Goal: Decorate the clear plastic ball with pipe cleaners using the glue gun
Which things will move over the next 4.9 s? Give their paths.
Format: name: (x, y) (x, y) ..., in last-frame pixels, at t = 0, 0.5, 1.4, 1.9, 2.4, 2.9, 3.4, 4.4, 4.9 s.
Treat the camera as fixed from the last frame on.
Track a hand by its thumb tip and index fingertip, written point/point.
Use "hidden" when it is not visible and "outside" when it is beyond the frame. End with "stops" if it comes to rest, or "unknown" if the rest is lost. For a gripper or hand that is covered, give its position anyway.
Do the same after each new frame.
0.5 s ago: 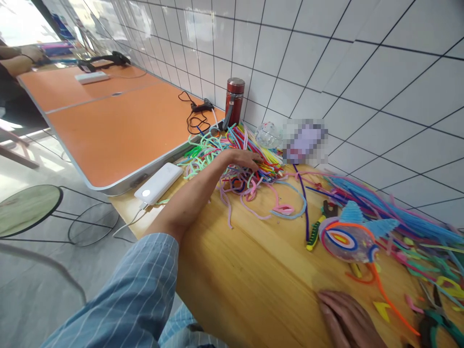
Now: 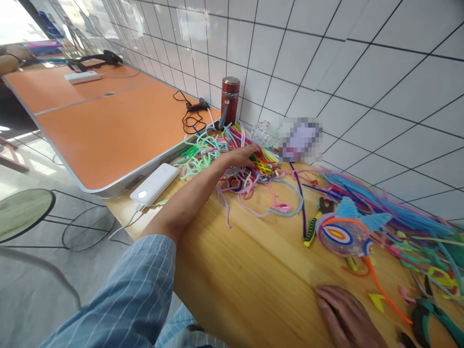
left hand: (253, 166)/(261, 154) (264, 159)/(265, 154) (266, 160)/(263, 155) (265, 161)/(262, 154) (265, 162)/(261, 155) (264, 162)/(260, 154) (302, 160)/(302, 154) (341, 182)/(337, 183) (332, 177)/(335, 179)
right hand: (324, 306)/(317, 293) (329, 305)/(321, 297) (338, 301)/(328, 294) (385, 220)/(379, 207) (379, 200)/(372, 192) (374, 201)/(372, 194) (369, 207)/(373, 194) (353, 200)/(352, 193) (357, 199)/(355, 196)

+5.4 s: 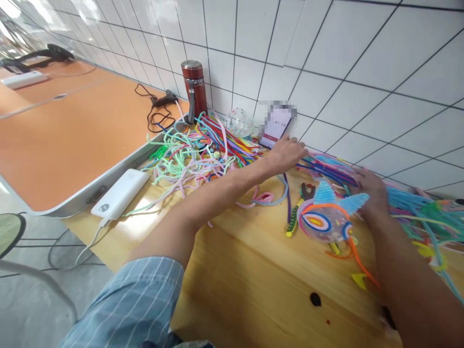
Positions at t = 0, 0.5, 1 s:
dark blue pipe cleaner: (328, 164) (313, 135) hidden
left hand: (295, 152)/(299, 156) (278, 138)/(278, 143) (381, 229)/(357, 232)

